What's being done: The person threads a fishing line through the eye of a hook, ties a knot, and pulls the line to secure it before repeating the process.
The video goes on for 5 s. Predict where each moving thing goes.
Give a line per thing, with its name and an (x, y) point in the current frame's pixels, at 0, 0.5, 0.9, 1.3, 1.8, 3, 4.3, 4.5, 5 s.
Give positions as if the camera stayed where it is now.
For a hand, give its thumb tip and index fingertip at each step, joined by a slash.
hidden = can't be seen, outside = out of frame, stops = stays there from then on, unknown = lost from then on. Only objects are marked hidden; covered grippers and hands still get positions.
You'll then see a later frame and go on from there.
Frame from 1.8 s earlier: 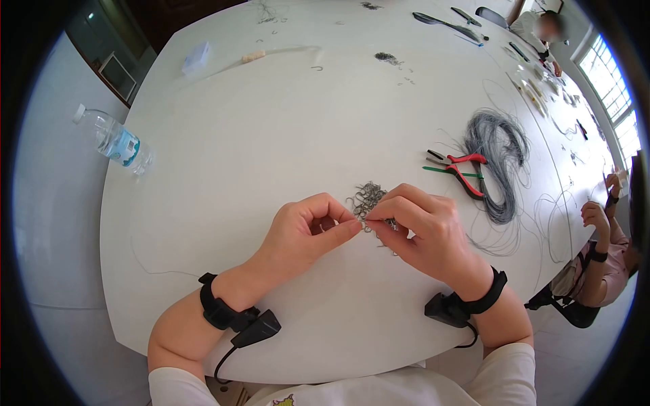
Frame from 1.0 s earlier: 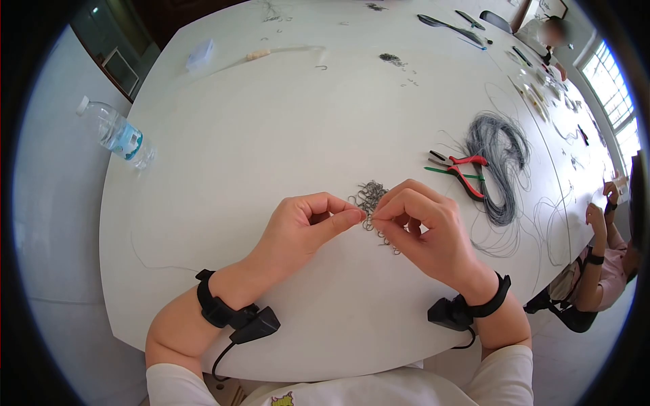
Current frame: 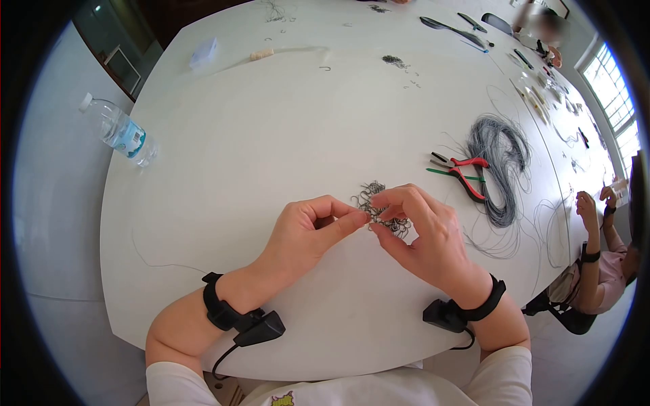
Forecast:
small metal fishing hook: (369, 217) (365, 213) (366, 215) (369, 221) (367, 220) (368, 221) (385, 226) (383, 232) (346, 187)
thin gray fishing line strand: (171, 265) (171, 268) (171, 268) (172, 270) (173, 270) (175, 270) (202, 300) (217, 310) (416, 200)
left hand: (357, 219)/(361, 223) (356, 215)/(360, 218) (358, 218)/(360, 222) (361, 222)/(361, 228) (361, 221)/(356, 227) (361, 223)/(357, 227) (377, 227)/(371, 234) (375, 226)/(370, 234) (343, 187)/(341, 192)
right hand: (378, 221)/(386, 215) (393, 218)/(401, 218) (380, 228)/(390, 211) (382, 226)/(391, 227) (380, 227)/(388, 224) (381, 225)/(388, 226) (360, 284)/(336, 239) (347, 298)/(324, 278) (507, 196)/(492, 207)

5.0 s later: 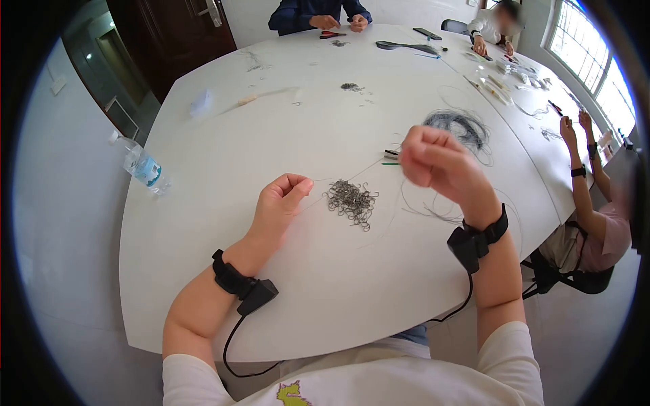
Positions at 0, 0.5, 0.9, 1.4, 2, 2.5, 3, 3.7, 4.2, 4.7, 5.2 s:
small metal fishing hook: (312, 183) (316, 187) (319, 192) (326, 205) (338, 215) stops
thin gray fishing line strand: (355, 175) (372, 168) (383, 169) (382, 192) (340, 206) stops
left hand: (309, 182)/(310, 187) (313, 187)/(312, 191) (315, 191)/(312, 199) (321, 207)/(317, 210) (332, 218)/(329, 218) (333, 217)/(328, 219) (331, 218)/(330, 218) (330, 215)/(325, 217) (331, 215)/(331, 215) stops
right hand: (414, 147)/(404, 159) (503, 102)/(494, 96) (499, 109)/(493, 102) (375, 162)/(369, 141) (349, 198)/(341, 176) (347, 206)/(337, 189) (348, 210)/(339, 194) (351, 206)/(353, 202) stops

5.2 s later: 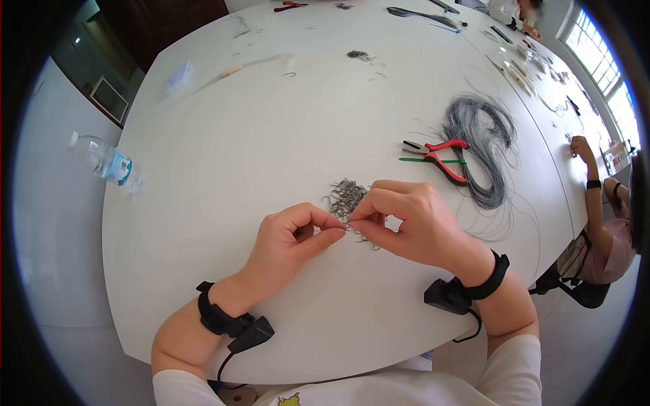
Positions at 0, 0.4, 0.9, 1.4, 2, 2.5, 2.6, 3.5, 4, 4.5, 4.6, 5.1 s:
small metal fishing hook: (346, 229) (345, 229) (346, 227) (347, 228) (343, 225) (338, 224) (338, 225) (342, 227) (342, 228) (335, 225) (333, 225) (336, 232)
thin gray fishing line strand: (349, 226) (350, 226) (349, 224) (349, 224) (348, 223) (344, 226) (343, 226) (345, 227) (344, 228) (339, 235) (341, 235) (337, 244)
left hand: (337, 233)/(336, 231) (334, 233)/(333, 232) (336, 232)/(335, 230) (335, 232)/(334, 231) (332, 230)/(329, 232) (332, 224)/(326, 231) (334, 224)/(326, 233) (332, 234)/(327, 233) (335, 231)/(331, 232) (327, 228)/(322, 229) (326, 228)/(321, 227) (332, 229)/(325, 232)
right hand: (363, 223)/(365, 221) (364, 223)/(367, 223) (361, 221)/(365, 221) (362, 222)/(362, 219) (366, 221)/(365, 218) (354, 231)/(351, 218) (354, 230)/(355, 221) (359, 227)/(364, 226) (357, 231)/(363, 228) (361, 224)/(360, 211) (363, 222)/(361, 206) (358, 232)/(361, 228)

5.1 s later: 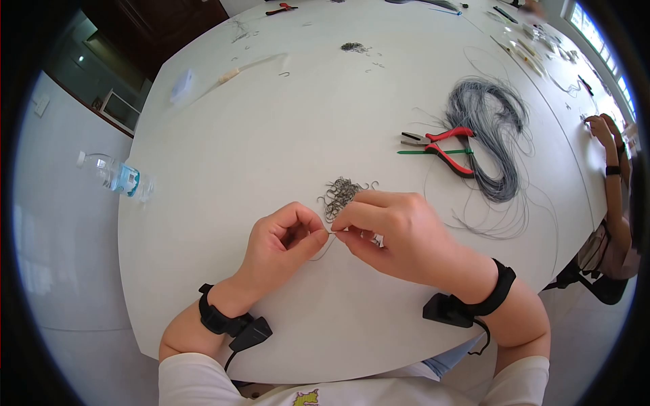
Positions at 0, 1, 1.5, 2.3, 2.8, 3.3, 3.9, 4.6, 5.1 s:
small metal fishing hook: (329, 233) (329, 234) (333, 239) (333, 242) (333, 243) (332, 240) (351, 209) (350, 216) (349, 219)
thin gray fishing line strand: (328, 247) (329, 245) (335, 239) (335, 243) (336, 242) (334, 240) (353, 209) (352, 215) (351, 219)
left hand: (324, 230)/(317, 234) (324, 232)/(317, 234) (328, 241)/(321, 241) (329, 244)/(322, 244) (327, 244)/(320, 244) (328, 241)/(321, 241) (347, 208)/(342, 212) (344, 219)/(342, 215) (344, 219)/(337, 223)
right hand: (349, 234)/(352, 230) (352, 234)/(354, 230) (350, 242)/(351, 239) (353, 244)/(348, 241) (355, 244)/(347, 240) (350, 245)/(346, 240) (368, 218)/(370, 214) stops

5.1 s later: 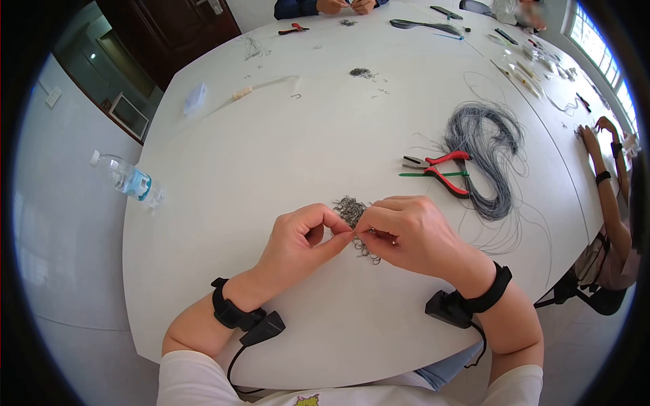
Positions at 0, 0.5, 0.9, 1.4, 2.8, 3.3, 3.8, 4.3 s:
small metal fishing hook: (353, 233) (349, 232) (348, 233) (349, 233) (340, 241) (337, 232) (340, 264) (355, 293)
thin gray fishing line strand: (355, 233) (353, 232) (351, 231) (357, 221) (356, 228) (355, 237) (376, 268) (380, 300)
left hand: (349, 234)/(342, 236) (344, 234)/(339, 235) (344, 236)/(337, 236) (342, 235)/(338, 236) (334, 240)/(331, 240) (330, 236)/(326, 233) (331, 268)/(325, 258) (341, 296)/(336, 287)
right hand: (370, 236)/(373, 233) (367, 239)/(365, 230) (368, 236)/(364, 232) (372, 215)/(374, 208) (379, 223)/(383, 227) (384, 241)/(384, 244) (379, 269)/(361, 264) (395, 321)/(405, 303)

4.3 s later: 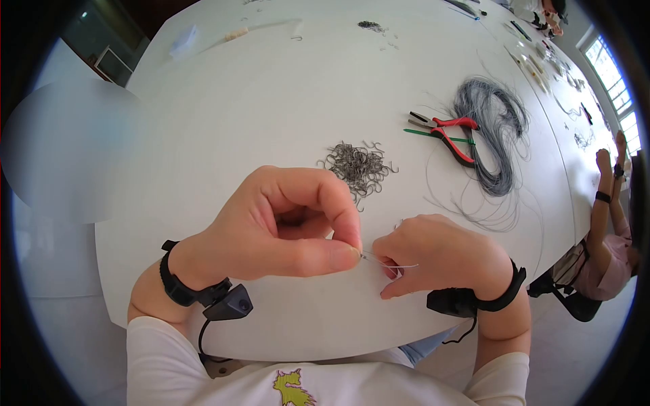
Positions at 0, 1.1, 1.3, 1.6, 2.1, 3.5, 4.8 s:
small metal fishing hook: (363, 255) (356, 230) (356, 238) (356, 232) (354, 189) (364, 203) (371, 212)
thin gray fishing line strand: (394, 266) (421, 245) (410, 247) (438, 221) (421, 173) (376, 195) (378, 212)
small metal fishing hook: (375, 225) (375, 225) (400, 226) hidden hidden hidden hidden
left hand: (344, 258)/(340, 246) (345, 236)/(333, 222) (348, 242)/(330, 227) (350, 238)/(329, 225) (345, 190)/(343, 189) (355, 205)/(352, 203) (359, 217)/(358, 210)
right hand: (389, 290)/(402, 271) (395, 191)/(421, 192) (406, 221)/(431, 213) (409, 183)/(433, 185) (478, 138)/(489, 147) (397, 188)/(405, 187) (399, 211)/(402, 207)

